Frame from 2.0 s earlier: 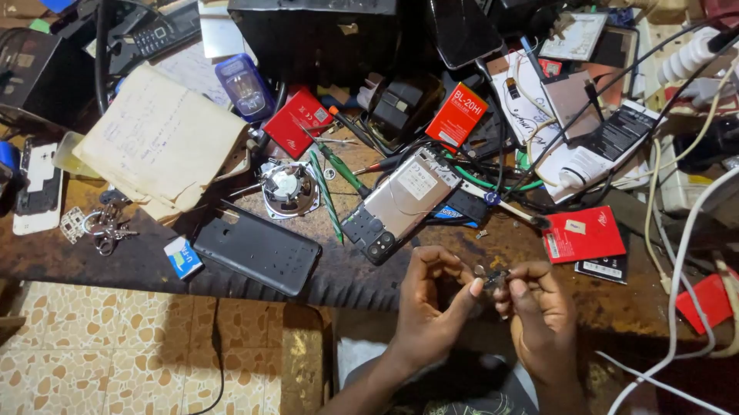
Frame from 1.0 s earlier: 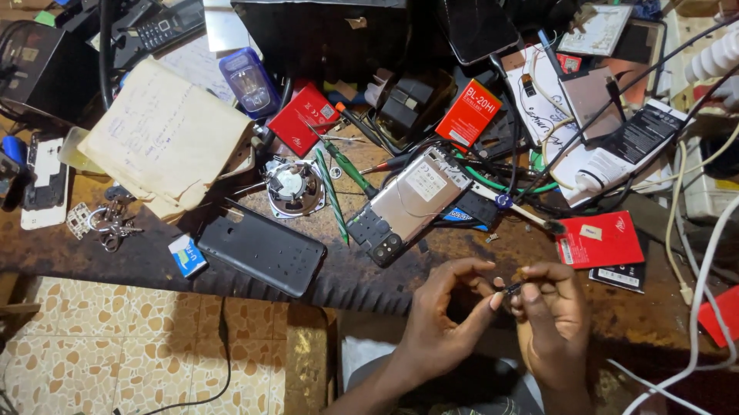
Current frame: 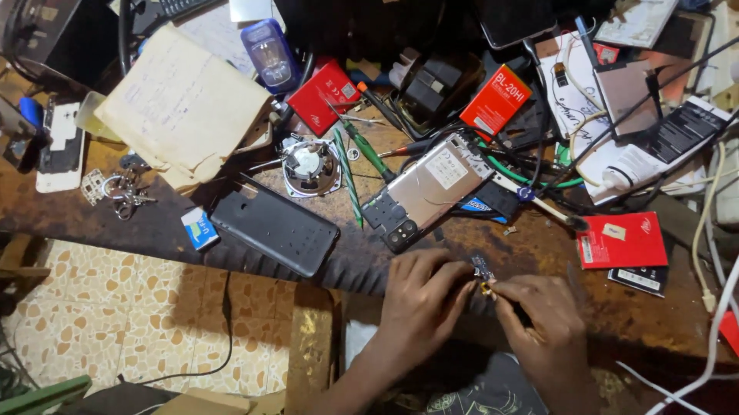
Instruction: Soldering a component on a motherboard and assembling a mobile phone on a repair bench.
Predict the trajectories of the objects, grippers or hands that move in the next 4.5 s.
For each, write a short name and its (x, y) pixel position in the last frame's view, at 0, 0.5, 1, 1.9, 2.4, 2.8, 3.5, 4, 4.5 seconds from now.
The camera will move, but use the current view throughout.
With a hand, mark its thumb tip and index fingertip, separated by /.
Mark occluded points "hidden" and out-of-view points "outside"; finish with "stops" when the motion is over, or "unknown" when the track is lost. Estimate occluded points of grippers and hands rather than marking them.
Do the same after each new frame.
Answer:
left hand: (473, 283)/(469, 268) (474, 276)/(472, 267) (472, 275)/(468, 270) (473, 277)/(466, 271) (467, 270)/(466, 269) (467, 269)/(465, 266) (461, 279)/(464, 261) (469, 283)/(471, 268) (472, 275)/(475, 262)
right hand: (497, 294)/(492, 287) (499, 289)/(497, 277) (494, 284)/(490, 278) (487, 279)/(485, 274) (486, 279)/(487, 276) (484, 278)/(485, 277) (493, 283)/(495, 273) (495, 284)/(489, 263) (494, 279)/(489, 268)

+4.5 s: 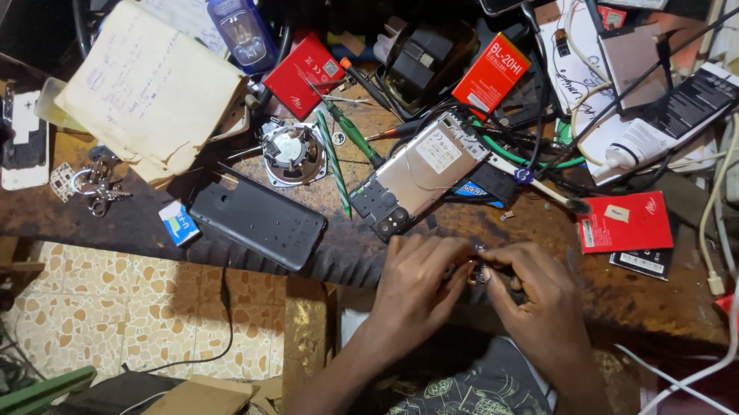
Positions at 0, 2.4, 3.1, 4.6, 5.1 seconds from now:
small circuit board: (479, 265) (491, 272) (486, 266) (490, 271) (508, 274)
soldering iron: hidden (669, 318) (612, 267) (699, 368) hidden
left hand: (468, 267)/(471, 253) (482, 270)/(488, 256) (479, 265)/(484, 251) (485, 269)/(489, 254) (492, 275)/(504, 256)
right hand: (491, 269)/(486, 258) (690, 341)/(695, 306) (621, 255)/(611, 258) (726, 338)/(729, 321) unknown

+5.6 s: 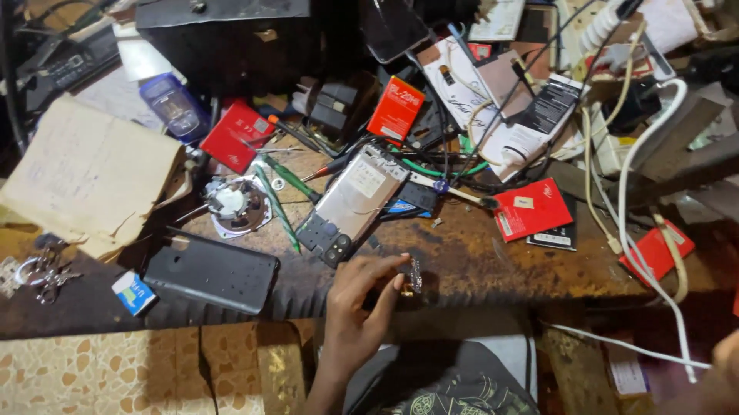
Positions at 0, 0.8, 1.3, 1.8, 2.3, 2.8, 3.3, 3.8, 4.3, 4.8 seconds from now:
small circuit board: (415, 277) (472, 272) (455, 273) (440, 260) (413, 249) (401, 241) (406, 177) (411, 165) (401, 164) (396, 169)
black charging cable: (522, 76) (522, 76) (522, 76) (522, 76) (542, 39) (538, 39) (509, 63) (508, 60) (503, 66) (492, 72)
left hand: (401, 277)/(406, 259) (453, 273)/(450, 236) (447, 270)/(443, 282) (428, 256)/(418, 275) (401, 249)/(396, 255) (388, 241)/(388, 239) (393, 182)/(397, 170) (396, 158)/(405, 143) (391, 164)/(396, 139) (390, 167)/(393, 142)
right hand: (716, 229)/(683, 227) (476, 294)/(477, 277) (469, 280)/(469, 290) (465, 263)/(461, 261) (501, 102)/(510, 76) (506, 91)/(504, 77) (434, 150)/(429, 151) (450, 146)/(422, 152) (418, 182)/(415, 171) (417, 184)/(412, 173)

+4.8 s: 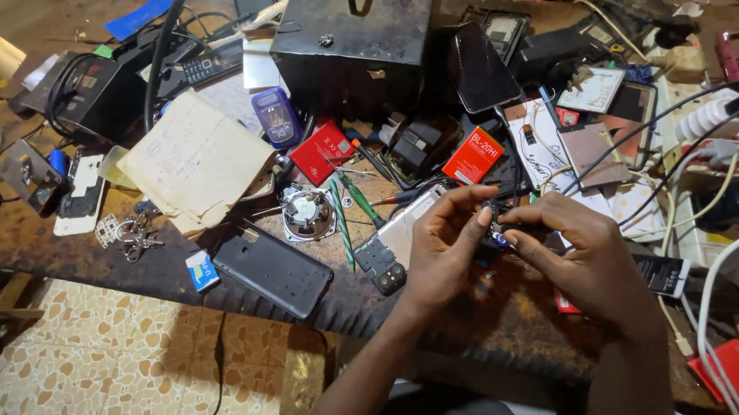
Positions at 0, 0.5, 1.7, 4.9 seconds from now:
black charging cable: (614, 146) (621, 145) (632, 143) (696, 109)
left hand: (489, 213)/(493, 190) (489, 211)/(493, 190) (497, 219)/(489, 236) (517, 244)/(525, 268)
right hand: (508, 234)/(504, 222) (503, 234)/(501, 218) (515, 239)/(512, 218) (533, 334)/(522, 309)

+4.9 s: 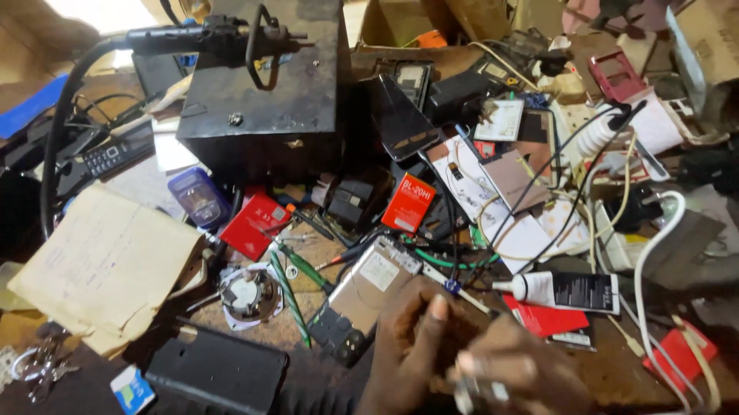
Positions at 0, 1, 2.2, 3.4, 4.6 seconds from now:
small circuit board: hidden (428, 339) (396, 323) (422, 333) (418, 323)
black charging cable: (550, 164) hidden (519, 188) stops
left hand: (439, 302)/(456, 319) (418, 339)/(417, 349) (401, 331)/(396, 350) (413, 352)/(405, 359) (350, 319)/(350, 290)
right hand: (474, 394)/(460, 366) (431, 353)/(427, 335) (475, 330)/(473, 298) (432, 337)/(428, 340) (421, 334)/(422, 330)

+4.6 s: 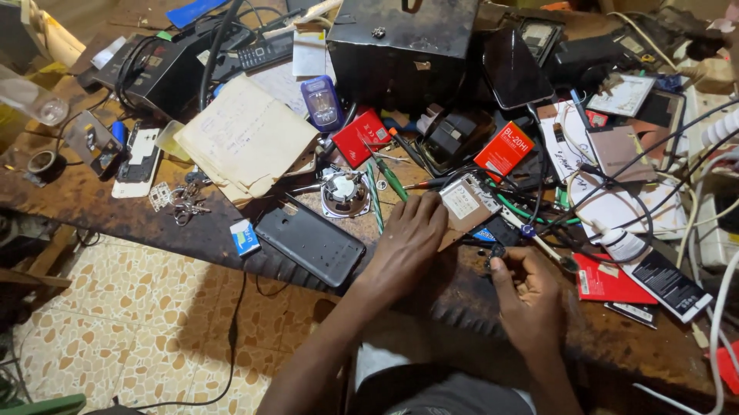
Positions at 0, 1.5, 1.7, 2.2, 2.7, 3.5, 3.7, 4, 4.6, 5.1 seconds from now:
small circuit board: (497, 252) (502, 256) (506, 254) (532, 255) (541, 252) (512, 229) (500, 223) (504, 227) (521, 231) (521, 242)
opened smartphone with silver back plate: (450, 217) (454, 217) (459, 220) (483, 217) (467, 266) (473, 287) (468, 280) (468, 281) stops
left hand: (432, 236)/(440, 211) (484, 249)/(450, 188) (479, 248)/(465, 184) (501, 244)/(478, 177) (490, 255)/(475, 226) (479, 248)/(485, 232) (472, 233)/(485, 233) (473, 236)/(482, 227) (473, 240)/(485, 235) (478, 245)/(492, 237)
right hand: (497, 262)/(497, 260) (508, 263)/(507, 260) (509, 263)/(510, 260) (533, 262)/(533, 266) (547, 257)/(548, 258) (525, 220)/(537, 214) (511, 220)/(528, 220) (516, 217)/(528, 220) (536, 234)/(547, 225) (525, 226)/(518, 215)

